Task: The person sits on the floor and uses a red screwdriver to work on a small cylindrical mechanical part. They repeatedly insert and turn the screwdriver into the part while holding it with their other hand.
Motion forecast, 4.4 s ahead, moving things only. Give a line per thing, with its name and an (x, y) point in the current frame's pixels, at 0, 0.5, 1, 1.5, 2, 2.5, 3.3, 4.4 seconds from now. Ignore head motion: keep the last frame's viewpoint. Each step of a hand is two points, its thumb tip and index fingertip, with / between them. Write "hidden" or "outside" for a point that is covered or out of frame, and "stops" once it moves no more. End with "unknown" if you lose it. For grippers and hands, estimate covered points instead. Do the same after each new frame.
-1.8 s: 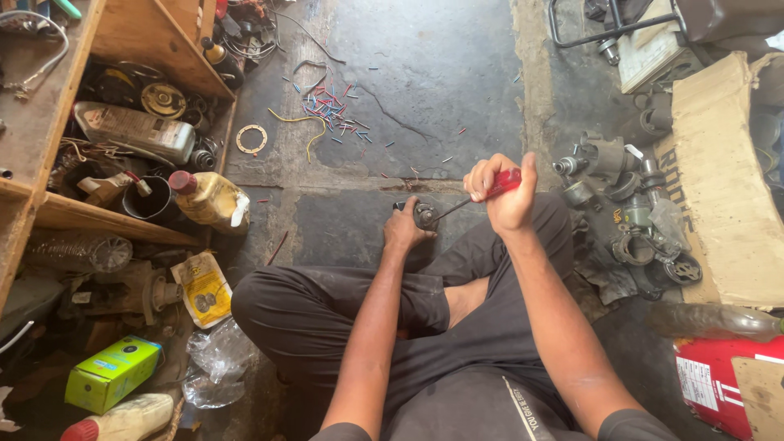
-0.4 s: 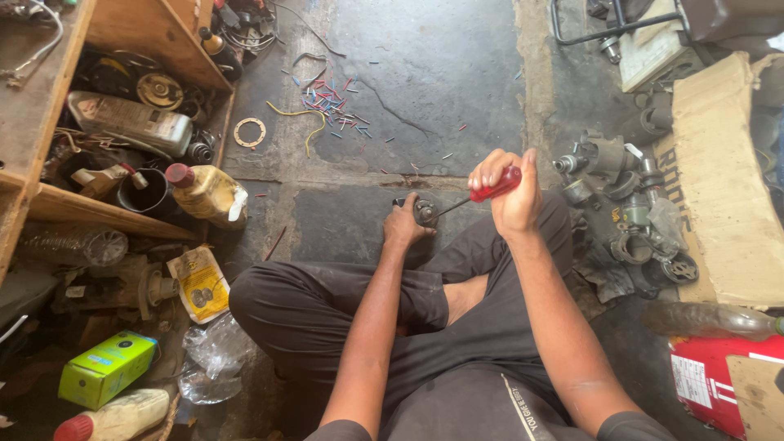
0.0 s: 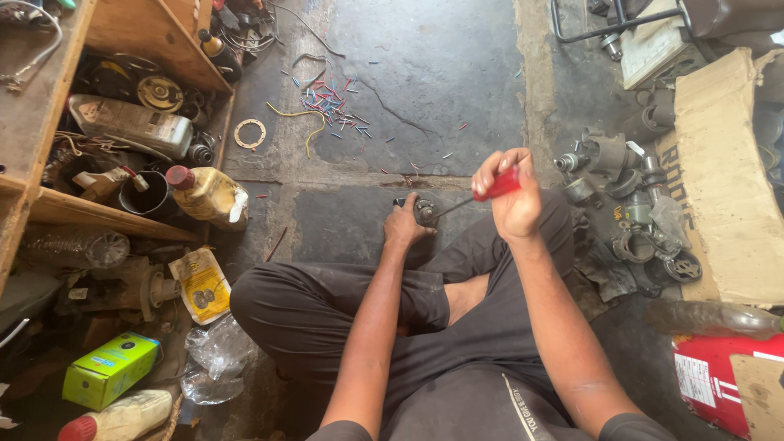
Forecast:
red-handled screwdriver: (483, 194) (482, 194) (489, 207) (484, 210) (482, 204) (469, 215) (476, 205) (464, 203)
right hand: (531, 165)/(508, 172) (536, 165)/(503, 175) (556, 183)/(496, 195) (504, 192)/(516, 195) (474, 206)/(500, 191) (472, 233)/(483, 201) (483, 189)/(502, 173) (480, 203)/(484, 167)

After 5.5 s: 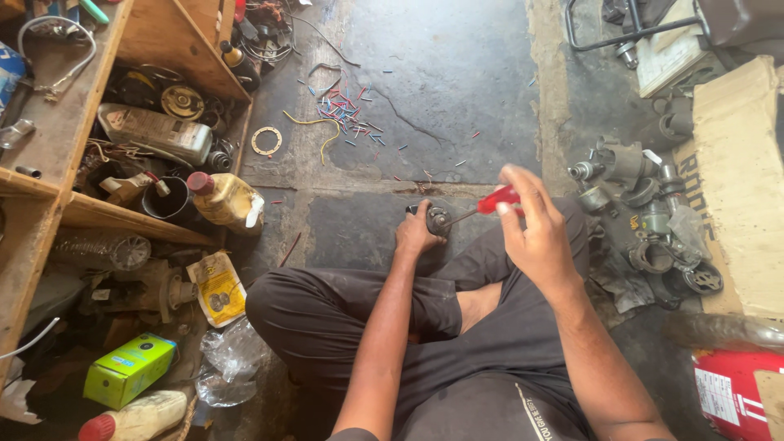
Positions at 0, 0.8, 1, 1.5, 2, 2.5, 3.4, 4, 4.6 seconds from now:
red-handled screwdriver: (486, 205) (486, 206) (485, 208) (493, 203) (493, 208) (492, 208) (490, 214) (482, 218) (483, 222)
left hand: (444, 242)/(426, 201) (445, 242)/(427, 201) (445, 243)/(428, 201) (445, 242)/(427, 201) (445, 242)/(427, 201) (445, 241)/(427, 200) (430, 211)/(429, 197) (437, 211)/(439, 207) (438, 210)/(438, 204)
right hand: (503, 206)/(509, 173) (502, 205)/(502, 174) (492, 206)/(496, 177) (505, 201)/(514, 173) (512, 214)/(508, 183) (509, 206)/(518, 172) (508, 213)/(513, 176) (489, 216)/(498, 181) (499, 225)/(498, 191)

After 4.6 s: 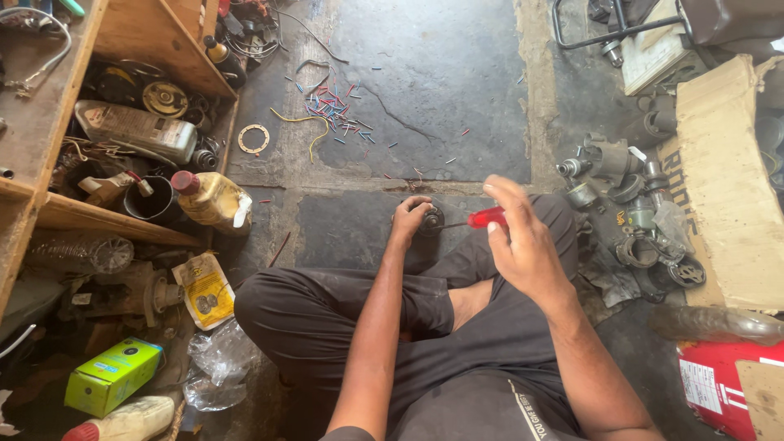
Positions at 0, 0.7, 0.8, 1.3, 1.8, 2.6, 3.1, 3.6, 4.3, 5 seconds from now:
red-handled screwdriver: (477, 220) (476, 223) (475, 228) (476, 235) (468, 238) (474, 215) (480, 222) (475, 224) (477, 219) (472, 215)
right hand: (493, 224)/(492, 190) (482, 227)/(495, 212) (481, 227)/(500, 219) (480, 232)/(507, 224) (472, 235)/(495, 212) (459, 221)/(459, 217) (461, 220)/(471, 206) (453, 223)/(468, 231) (449, 218)/(472, 230) (440, 216)/(464, 220)

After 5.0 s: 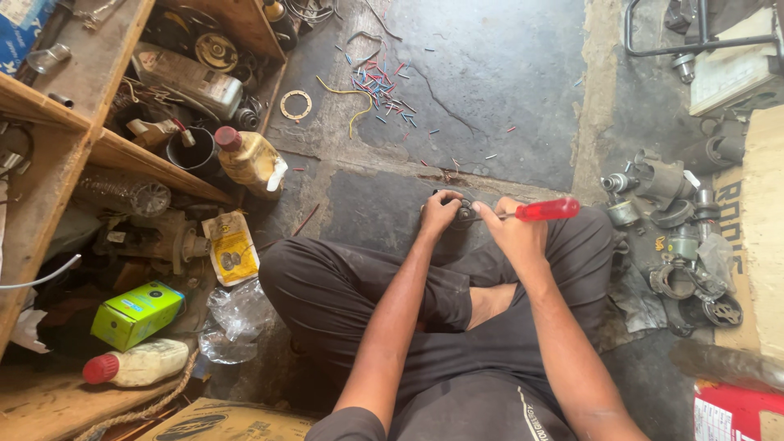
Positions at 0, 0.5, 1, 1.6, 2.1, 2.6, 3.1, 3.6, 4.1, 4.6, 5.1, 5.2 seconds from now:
red-handled screwdriver: (521, 213) (517, 210) (516, 217) (526, 223) (567, 258) (443, 255) stops
black snail-shaped vehicle horn: (462, 209) (461, 210) (460, 210) (461, 212) (443, 197) (475, 225) (482, 246) (491, 249) (493, 232) (485, 231) (484, 229) (484, 224)
left hand: (457, 202)/(458, 196) (457, 202)/(457, 196) (457, 203)/(457, 197) (454, 202)/(456, 197) (416, 169)/(436, 169) (447, 198)/(489, 184) (475, 210)/(499, 213) (471, 199)/(495, 218) (463, 194)/(495, 209) (462, 196)/(490, 211) (460, 194)/(487, 206) (452, 194)/(480, 201)
right hand: (476, 209)/(499, 217) (488, 221)/(489, 213) (487, 224)/(497, 205) (485, 218)/(487, 220) (559, 249)/(547, 254) (509, 229)/(502, 221) (485, 261)/(527, 213) (488, 272)/(516, 216) (492, 253)/(511, 211) (474, 265)/(471, 235) (475, 259)/(473, 223) (478, 256)/(480, 220)

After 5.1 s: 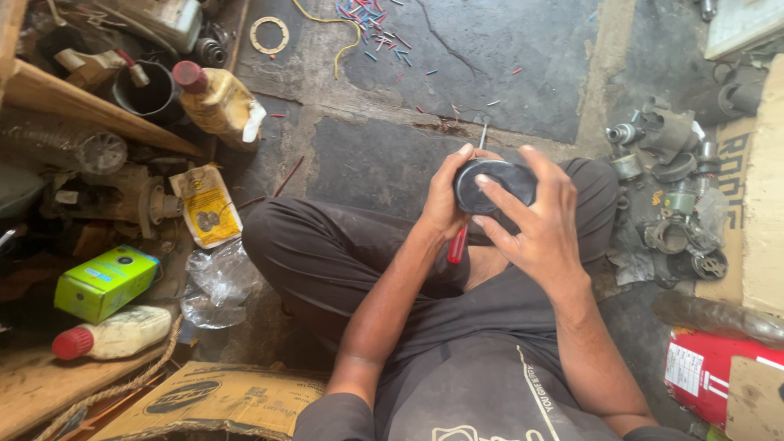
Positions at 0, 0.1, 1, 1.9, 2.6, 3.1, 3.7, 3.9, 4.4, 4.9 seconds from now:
red-handled screwdriver: (461, 235) (461, 235) (463, 220) (495, 255) (488, 257) (488, 235) (492, 247) (491, 245) (494, 241) (488, 231)
black snail-shaped vehicle horn: (494, 187) (495, 181) (459, 159) (415, 129) (410, 128) (395, 119) (402, 131) stops
left hand: (467, 144)/(498, 160) (458, 145)/(490, 153) (420, 133)/(454, 132) (377, 121)/(405, 114) (372, 120)/(401, 109) (352, 109)/(382, 102) (359, 114)/(387, 107) stops
right hand: (482, 221)/(485, 182) (485, 218)/(493, 178) (460, 244)/(474, 210) (510, 292)/(498, 289) (512, 286)/(497, 291) (512, 267)/(520, 245) (501, 256)/(503, 236) (497, 255)/(501, 234) (499, 246)/(504, 220) (492, 229)/(480, 212)

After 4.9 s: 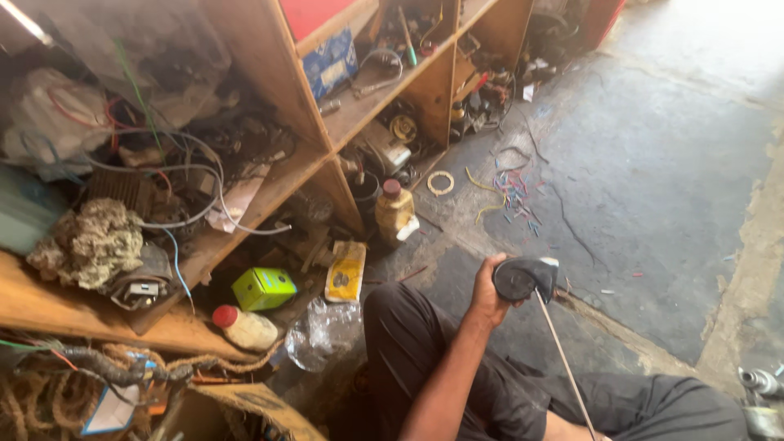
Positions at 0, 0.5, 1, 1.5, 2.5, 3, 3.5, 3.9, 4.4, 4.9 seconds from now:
red-handled screwdriver: (572, 382) (594, 398) (565, 395) (570, 402) (553, 384) (567, 383) (562, 397) (604, 391) (567, 392) (567, 394)
black snail-shaped vehicle horn: (523, 278) (514, 270) (527, 278) (530, 281) (525, 273) (522, 275) (526, 277) (532, 265) (514, 262) (510, 264)
right hand: (576, 405)/(567, 387) outside/(615, 432) outside/(597, 427) outside/(595, 431) (567, 437)/(562, 413) outside/(592, 419) outside/(592, 427) outside/(624, 434) outside/(599, 432) outside/(603, 440)

